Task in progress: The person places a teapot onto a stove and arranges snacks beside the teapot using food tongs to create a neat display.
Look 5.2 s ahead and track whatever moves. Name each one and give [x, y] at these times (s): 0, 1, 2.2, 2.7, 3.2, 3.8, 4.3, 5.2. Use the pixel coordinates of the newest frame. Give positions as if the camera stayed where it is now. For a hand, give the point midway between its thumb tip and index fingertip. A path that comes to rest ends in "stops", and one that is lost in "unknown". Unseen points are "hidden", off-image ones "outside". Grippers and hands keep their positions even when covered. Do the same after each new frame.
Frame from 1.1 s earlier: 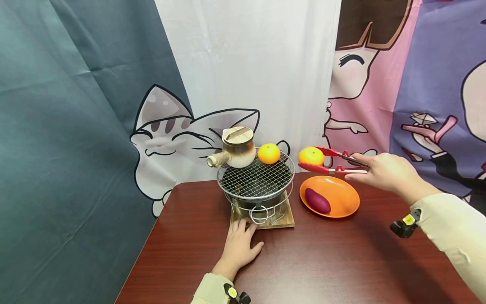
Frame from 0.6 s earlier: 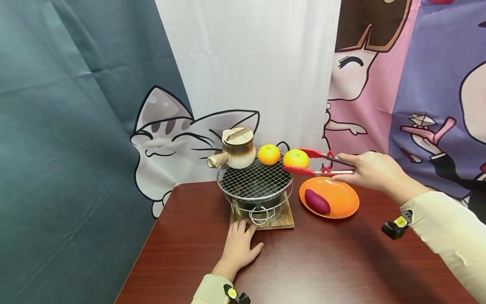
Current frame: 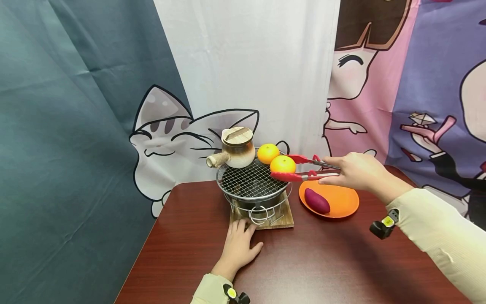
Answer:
purple sweet potato: [317, 201] [317, 201] [317, 201] [317, 201] [317, 201] [317, 201] [318, 200] [320, 176]
red-tipped metal tongs: [314, 168] [309, 170] [342, 164] [356, 182] [352, 204] [348, 207] [348, 207] [357, 186]
right hand: [322, 172] [316, 172] [351, 170] [365, 186] [361, 209] [358, 213] [357, 213] [368, 191]

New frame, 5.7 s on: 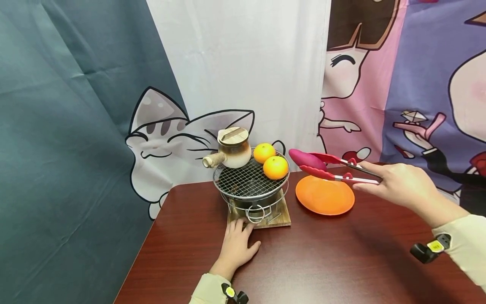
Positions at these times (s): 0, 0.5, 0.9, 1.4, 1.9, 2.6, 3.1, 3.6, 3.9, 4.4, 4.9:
purple sweet potato: [308, 160] [288, 160] [268, 165] [250, 174] [245, 176] stops
red-tipped metal tongs: [348, 171] [330, 169] [310, 171] [286, 176] [279, 177] [277, 178] [277, 177] [278, 175] [278, 175] [280, 169] [301, 155]
right hand: [359, 176] [341, 176] [320, 177] [296, 180] [287, 181] [287, 182] [286, 181] [285, 178] [286, 177] [288, 171] [307, 159]

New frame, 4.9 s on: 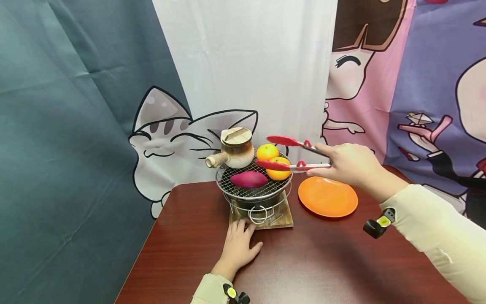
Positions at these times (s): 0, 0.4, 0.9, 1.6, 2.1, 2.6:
red-tipped metal tongs: [305, 156] [339, 150] [373, 157] [387, 178] [389, 190] [387, 196]
right hand: [311, 160] [348, 154] [383, 165] [395, 190] [399, 201] [397, 206]

